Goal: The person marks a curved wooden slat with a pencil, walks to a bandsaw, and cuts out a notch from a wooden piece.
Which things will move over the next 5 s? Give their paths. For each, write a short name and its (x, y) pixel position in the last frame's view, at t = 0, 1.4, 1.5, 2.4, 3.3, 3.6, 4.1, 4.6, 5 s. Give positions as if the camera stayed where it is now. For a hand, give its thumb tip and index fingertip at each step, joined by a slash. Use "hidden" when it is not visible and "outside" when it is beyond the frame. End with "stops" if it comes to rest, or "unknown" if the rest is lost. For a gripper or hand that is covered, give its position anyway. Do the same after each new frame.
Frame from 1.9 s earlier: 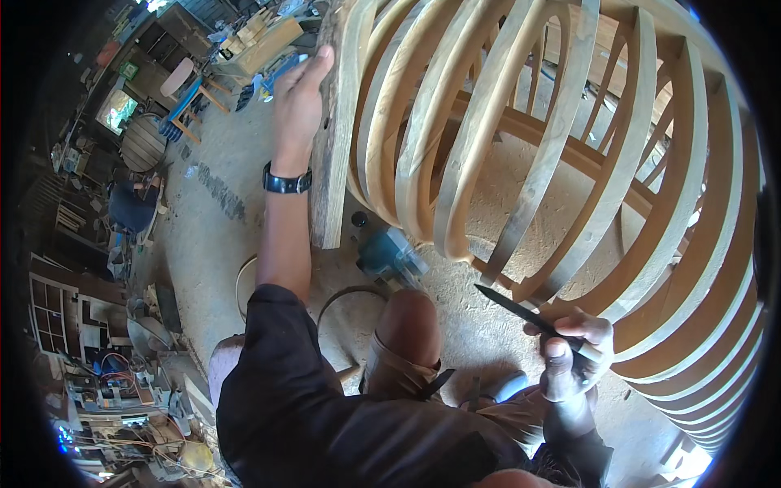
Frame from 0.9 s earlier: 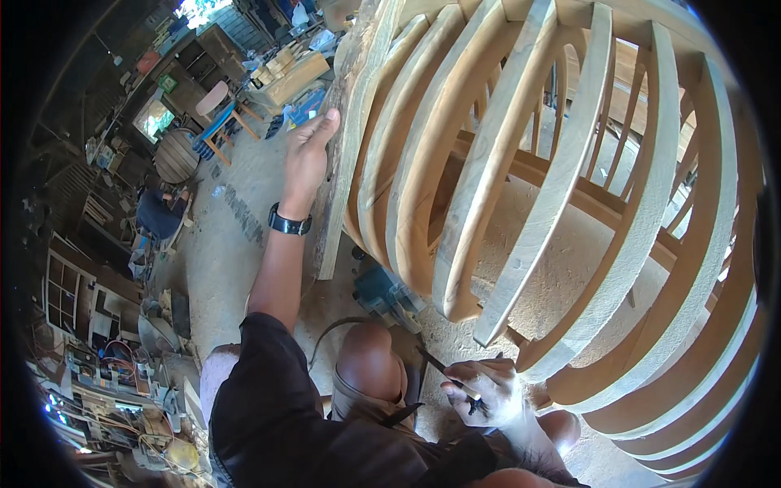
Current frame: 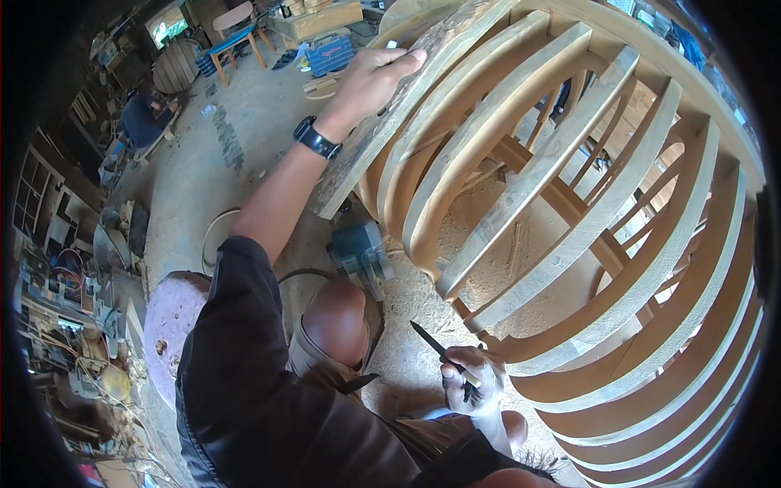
bark-edged wooden plank: (400, 95) (422, 79) (421, 79) (415, 80) (338, 83) (375, 126) (364, 185) (346, 196) (350, 198)
dark pencil: (439, 350) (440, 354) (440, 354) (442, 354) (438, 358) (436, 358) (428, 365) (422, 356) (420, 352)
black marker with white cap: (469, 388) (465, 395) (464, 395) (466, 396) (465, 401) (466, 402) (457, 408) hidden hidden
left hand: (419, 56)/(401, 76) (450, 44)/(439, 49) (450, 43)/(440, 49) (446, 36)/(440, 43) (325, 56)/(338, 62) (340, 114)/(344, 100) (322, 141)/(346, 135) (309, 147)/(336, 137) (313, 146)/(338, 134)
right hand: (439, 363)/(449, 356) (436, 369)/(448, 360) (436, 369)/(448, 360) (437, 370)/(449, 359) (430, 377)/(443, 362) (432, 375)/(444, 364) (421, 385)/(437, 372) (417, 381)/(431, 367) (420, 381)/(431, 366)

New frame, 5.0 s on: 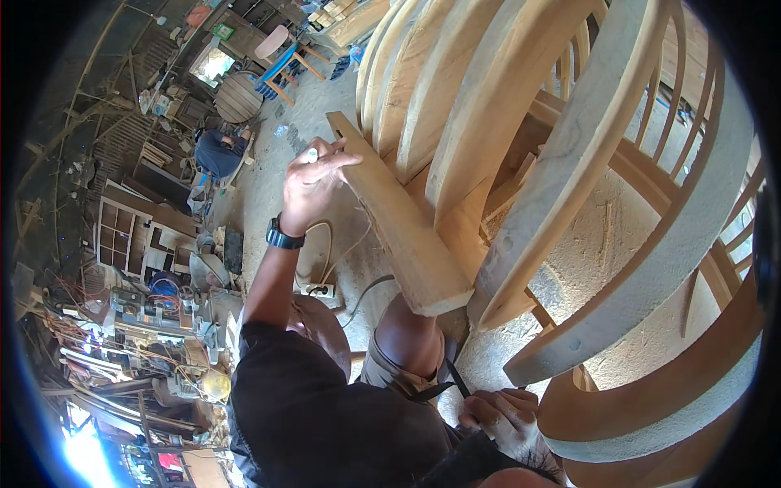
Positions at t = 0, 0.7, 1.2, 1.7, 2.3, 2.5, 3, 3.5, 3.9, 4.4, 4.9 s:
bark-edged wooden plank: (390, 217) (405, 142) (412, 51) (399, 83) (423, 68) (429, 59) (425, 62) (419, 67) (418, 61) (421, 62) (419, 72)
dark pencil: (461, 384) (461, 390) (461, 390) (471, 383) (478, 382) stops
black marker with white cap: hidden (522, 389) (487, 436) (491, 426) (492, 418) stops
left hand: (342, 171)/(358, 155) (352, 95)/(363, 80) (339, 93)/(342, 87) (383, 53)/(387, 53) (415, 38)/(411, 37) (425, 27)/(420, 28) (424, 23)/(429, 28) (421, 18)/(428, 29) (415, 21)/(424, 25) (417, 24)/(423, 28) (415, 35)/(419, 45)
right hand: (458, 415)/(469, 402) (454, 416)/(465, 404) (456, 414)/(466, 402) (468, 400)/(476, 391) (472, 393)/(478, 387) stops

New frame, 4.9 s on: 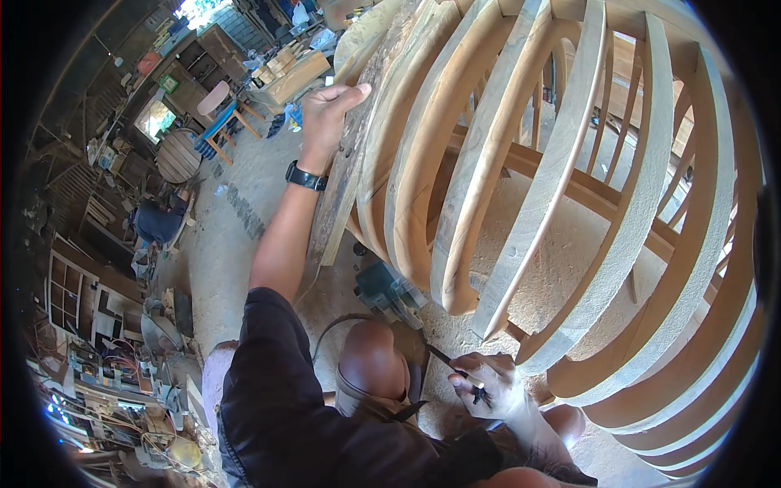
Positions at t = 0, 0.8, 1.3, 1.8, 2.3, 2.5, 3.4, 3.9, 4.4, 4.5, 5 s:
bark-edged wooden plank: (366, 120) (366, 127) (370, 124) (369, 128) (364, 130) (362, 130) (379, 124) (383, 124) (377, 129) (389, 126) (387, 126)
dark pencil: (453, 365) (455, 363) (457, 361) (459, 361) (458, 361) (456, 362) (520, 161) outside outside outside outside
black marker with white cap: (478, 394) (483, 395) (484, 393) (484, 392) (484, 393) (483, 394) (542, 309) (534, 61) hidden hidden hidden
left hand: (364, 89)/(366, 97) (368, 87)/(371, 94) (368, 85)/(371, 94) (369, 84)/(371, 94) (370, 84)/(372, 94) (369, 85)/(371, 95) (386, 84)/(385, 97) (385, 82)/(385, 96) (380, 85)/(380, 98) (388, 83)/(387, 96) (391, 80)/(391, 93)
right hand: (451, 381)/(457, 369) (458, 379)/(461, 367) (457, 376)/(461, 364) (457, 375)/(462, 362) (457, 375)/(463, 364) (457, 375)/(463, 364) (639, 215)/(606, 144) outside outside/(473, 4) outside/(485, 8) (504, 15)/(510, 16)

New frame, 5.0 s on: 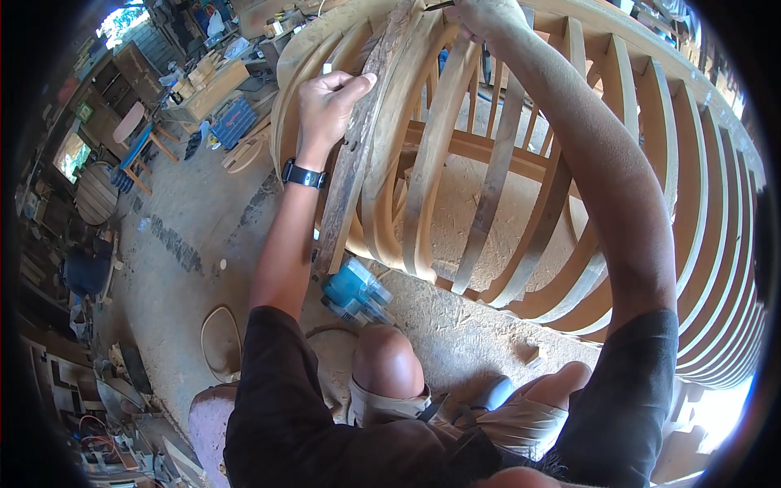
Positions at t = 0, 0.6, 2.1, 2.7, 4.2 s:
bark-edged wooden plank: (364, 124) (356, 129) (349, 136) (348, 141) (357, 134)
dark pencil: (442, 5) (419, 41) (390, 141) (384, 187) hidden
black marker with white cap: hidden (481, 108) (415, 165) (406, 236) hidden
right hand: (466, 21)/(469, 22) (441, 43)/(432, 53) (402, 167)/(405, 164) (401, 233)/(397, 194) (464, 30)/(465, 28)

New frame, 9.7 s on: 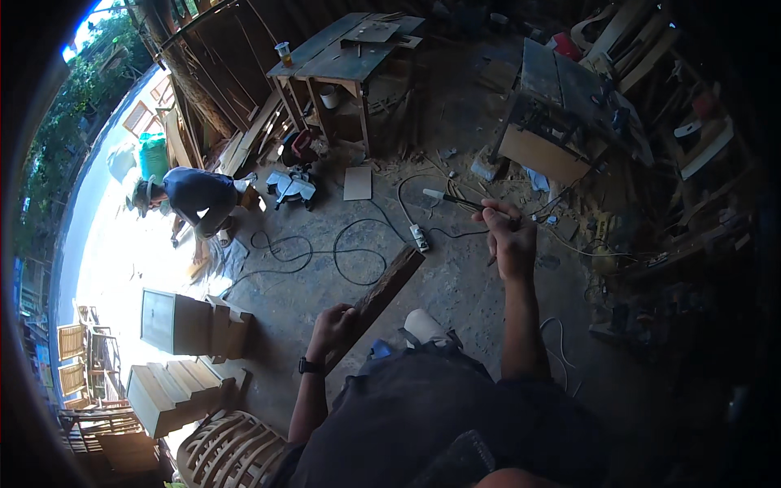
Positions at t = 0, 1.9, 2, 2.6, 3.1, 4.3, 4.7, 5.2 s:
bark-edged wooden plank: (372, 303) hidden hidden hidden (449, 55) (450, 24) (451, 21) (463, 22)
black marker with white cap: (456, 201) (357, 60) (357, 60) (357, 60) hidden hidden hidden hidden
left hand: (354, 314)/(354, 313) (345, 128)/(334, 139) (362, 119)/(351, 129) (417, 87)/(408, 95) (452, 53)/(441, 58) (451, 23)/(445, 25) (453, 23)/(449, 23) (462, 21)/(459, 23)
right hand: (488, 214)/(482, 209) (480, 65)/(475, 68) (502, 53)/(495, 57) outside outside unknown

